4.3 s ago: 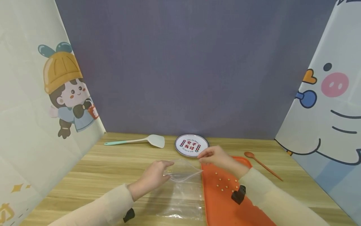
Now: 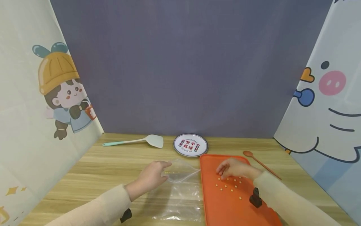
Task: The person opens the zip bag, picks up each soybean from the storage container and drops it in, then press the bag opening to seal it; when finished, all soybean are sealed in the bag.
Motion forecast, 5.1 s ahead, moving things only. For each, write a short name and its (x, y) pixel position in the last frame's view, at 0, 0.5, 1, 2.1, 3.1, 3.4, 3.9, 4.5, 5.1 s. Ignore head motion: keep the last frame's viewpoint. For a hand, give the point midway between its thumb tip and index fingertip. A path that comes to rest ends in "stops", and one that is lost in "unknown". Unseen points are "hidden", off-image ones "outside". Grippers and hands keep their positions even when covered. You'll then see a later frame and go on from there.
yellow soybean: (219, 179) (219, 179) (218, 178) (195, 161) hidden hidden hidden hidden hidden
right hand: (221, 178) (219, 181) (220, 180) (197, 162) (203, 160) (213, 160) (229, 166) (244, 175) (242, 180)

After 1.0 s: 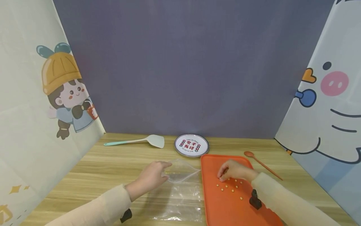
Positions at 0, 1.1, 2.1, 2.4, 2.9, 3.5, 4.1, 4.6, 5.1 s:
yellow soybean: (219, 178) (196, 161) hidden hidden hidden hidden hidden hidden hidden
yellow soybean: (241, 178) (241, 178) (241, 178) (241, 178) (241, 178) (241, 178) (241, 178) (240, 170) (230, 162)
right hand: (221, 180) (198, 162) (204, 160) (215, 160) (230, 166) (245, 176) (243, 180) (243, 173) (231, 163)

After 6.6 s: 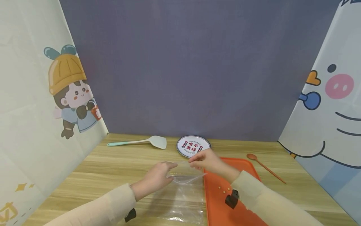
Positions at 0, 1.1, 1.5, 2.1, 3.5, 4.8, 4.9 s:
yellow soybean: (244, 185) (244, 185) (244, 185) (242, 184) (208, 167) hidden hidden
right hand: (192, 164) (236, 172) (244, 184) (244, 186) (210, 169) (209, 165) (214, 166)

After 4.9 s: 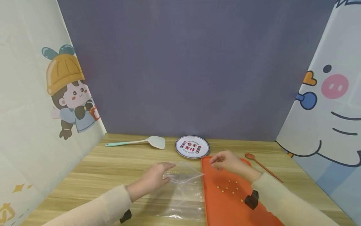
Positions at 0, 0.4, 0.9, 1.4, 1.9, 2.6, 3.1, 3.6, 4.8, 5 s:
yellow soybean: (236, 182) (236, 182) (236, 182) (237, 182) (231, 169) (208, 161) (189, 163) (185, 164) hidden hidden
right hand: (213, 166) (229, 172) (241, 184) (240, 184) (234, 170) (209, 162) (191, 164) (187, 166) (229, 173) (232, 178)

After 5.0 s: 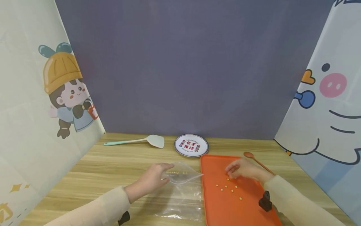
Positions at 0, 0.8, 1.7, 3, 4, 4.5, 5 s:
yellow soybean: (228, 179) (227, 178) (215, 162) (192, 160) hidden hidden hidden
right hand: (231, 176) (230, 180) (216, 163) (196, 164) (217, 182) (218, 187) (217, 184)

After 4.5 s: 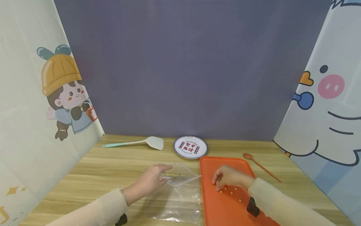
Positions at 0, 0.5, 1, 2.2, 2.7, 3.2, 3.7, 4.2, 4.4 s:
yellow soybean: (216, 187) (215, 185) (206, 169) (189, 166) hidden hidden hidden hidden hidden
right hand: (217, 189) (216, 186) (208, 171) (191, 167) (210, 169) (225, 177) (227, 189) (227, 189) (227, 183)

